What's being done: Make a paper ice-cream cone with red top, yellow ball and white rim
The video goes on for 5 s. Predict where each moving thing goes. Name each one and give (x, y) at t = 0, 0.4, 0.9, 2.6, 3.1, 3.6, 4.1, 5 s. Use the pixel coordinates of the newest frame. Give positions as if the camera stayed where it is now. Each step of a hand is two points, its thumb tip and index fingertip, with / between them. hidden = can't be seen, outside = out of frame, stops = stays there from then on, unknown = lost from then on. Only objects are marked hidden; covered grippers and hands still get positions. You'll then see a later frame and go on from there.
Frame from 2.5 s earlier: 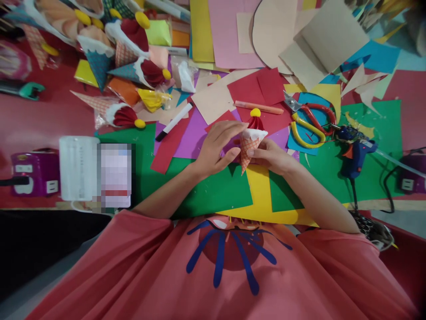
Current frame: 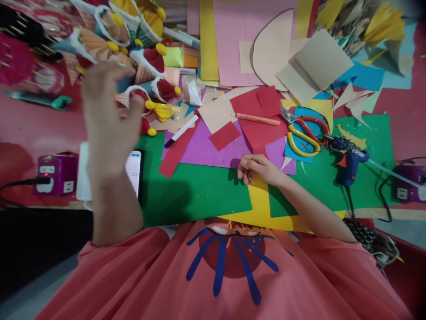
beige curved paper with black outline: (272, 49) (272, 49) (271, 50) (222, 120) (231, 129) (241, 134) (244, 144) (239, 167)
left hand: (144, 102)/(141, 72) (228, 140)/(232, 130) (226, 140)/(230, 131) (220, 131)/(228, 129) (217, 133)/(225, 134) (234, 146)/(229, 143) (234, 144)/(233, 141) (239, 154)/(238, 150)
right hand: (237, 162)/(244, 173) (255, 105)/(249, 103) (252, 82)/(254, 85) (242, 155)/(225, 152) (267, 142)/(261, 131) (257, 148)/(252, 144) (252, 148)/(253, 148) (248, 155)/(247, 155)

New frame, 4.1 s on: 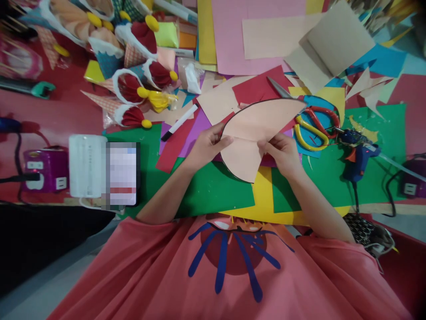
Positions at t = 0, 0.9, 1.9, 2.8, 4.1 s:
beige curved paper with black outline: (250, 138) (244, 163) (241, 158) (248, 152) (242, 134)
left hand: (238, 137)/(236, 133) (244, 149)/(241, 143) (237, 142)/(232, 146) (230, 139)/(232, 128) (223, 137)/(232, 129)
right hand: (257, 142)/(258, 142) (252, 149)/(250, 149) (259, 143)/(256, 144) (263, 137)/(264, 141) (274, 142)/(272, 135)

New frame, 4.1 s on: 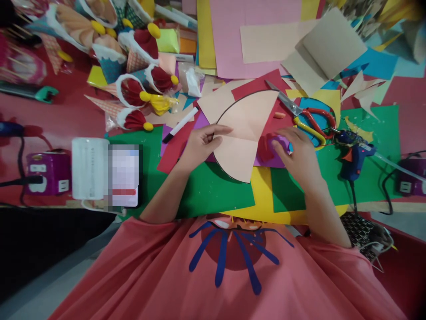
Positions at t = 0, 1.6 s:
blue hot glue gun: (355, 156) (365, 151)
right hand: (272, 143)/(271, 136) (350, 158)/(366, 155)

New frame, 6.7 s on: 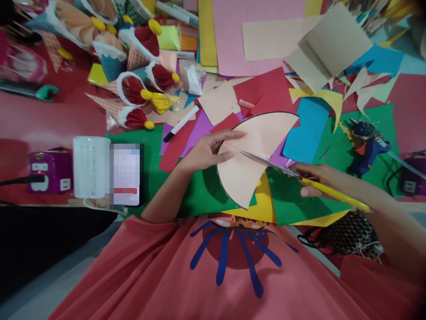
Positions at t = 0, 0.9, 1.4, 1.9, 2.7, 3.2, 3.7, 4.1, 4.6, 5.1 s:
beige curved paper with black outline: (248, 151) (249, 152) (249, 152) (249, 152) (249, 153) (249, 153) (252, 158) stops
scissors with red and yellow handles: (303, 179) (302, 180) (300, 180) (300, 180) (297, 180) (299, 181) (295, 181) (294, 182) (297, 182) (293, 182)
left hand: (237, 156)/(244, 135) (239, 156)/(245, 135) (239, 156)/(246, 136) (240, 158)/(247, 137) (240, 158)/(248, 137) (240, 158)/(248, 137) (244, 163)/(254, 142) (244, 162)/(252, 140) (243, 162)/(251, 138) (242, 155)/(254, 138)
right hand: (296, 194)/(286, 179) (292, 193)/(286, 180) (293, 196)/(285, 179) (291, 194)/(284, 180) (290, 199)/(281, 178) (290, 197)/(282, 179) (285, 196)/(282, 183) (285, 199)/(281, 182) (286, 195)/(283, 182) (283, 195)/(281, 183)

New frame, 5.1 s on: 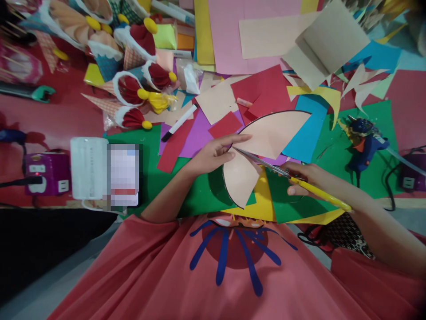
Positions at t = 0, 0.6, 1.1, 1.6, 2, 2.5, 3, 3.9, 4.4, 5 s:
beige curved paper with black outline: (248, 157) (249, 160) (248, 160) (249, 140) (232, 101) (230, 113) (205, 98) (233, 113) (212, 90) (218, 92)
beige quarter-circle paper piece: hidden hidden hidden hidden hidden hidden hidden (230, 156) (224, 153) (227, 111)
scissors with red and yellow handles: (292, 180) (290, 179) (290, 179) (289, 176) (304, 138) (298, 118) (293, 98) (304, 105) stops
orange pen: (248, 105) (248, 105) (248, 105) (248, 105) (248, 105) (248, 105) (248, 105) (343, 60) (301, 93) (266, 122)
left hand: (240, 153)/(252, 137) (242, 156)/(252, 138) (244, 157)/(254, 138) (240, 151)/(247, 130) (221, 131)/(217, 103) (212, 124)/(214, 111) (182, 107)/(185, 102) (219, 127)/(224, 120) (187, 113)/(191, 101) (198, 115)/(199, 104)
right hand: (282, 193)/(280, 181) (279, 193)/(275, 179) (279, 191)/(275, 179) (279, 187)/(278, 176) (289, 148)/(293, 134) unknown

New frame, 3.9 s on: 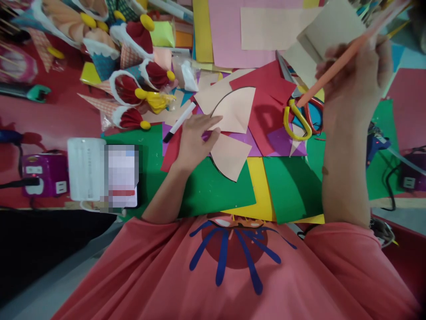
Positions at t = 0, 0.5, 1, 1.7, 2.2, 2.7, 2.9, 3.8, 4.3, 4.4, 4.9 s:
beige curved paper with black outline: (233, 113) (211, 90) (217, 92) (248, 136) (244, 139) (246, 144) (246, 146) (248, 152) (248, 154) (248, 154) (251, 148)
beige quarter-circle paper piece: (230, 156) (224, 153) (227, 111) stops
orange pen: (346, 59) (303, 94) (266, 123) (286, 128) (284, 127) (277, 132) (280, 129) (297, 126) (293, 143) (297, 142) (314, 134)
small translucent pink pen cap: hidden hidden (261, 96) (281, 108) (273, 118) (266, 124) (270, 121) (261, 117) stops
left hand: (219, 127)/(224, 120) (186, 113)/(190, 101) (197, 115)/(198, 104) (237, 142)/(234, 138) (239, 152)/(250, 144) (240, 157)/(251, 150) (240, 158)/(252, 152) (243, 164)/(252, 158) (245, 162)/(252, 150) (247, 161)/(254, 148) (242, 151)/(242, 156)
right hand: (361, 44)/(355, 51) (235, 174)/(230, 169) (254, 107)/(252, 118) (280, 116)/(274, 126) (273, 123)/(271, 126) (266, 127)/(260, 130) (274, 122)/(265, 133) (290, 119)/(285, 108) (272, 135)/(259, 142) (282, 131)/(267, 133) (300, 118)/(282, 121)

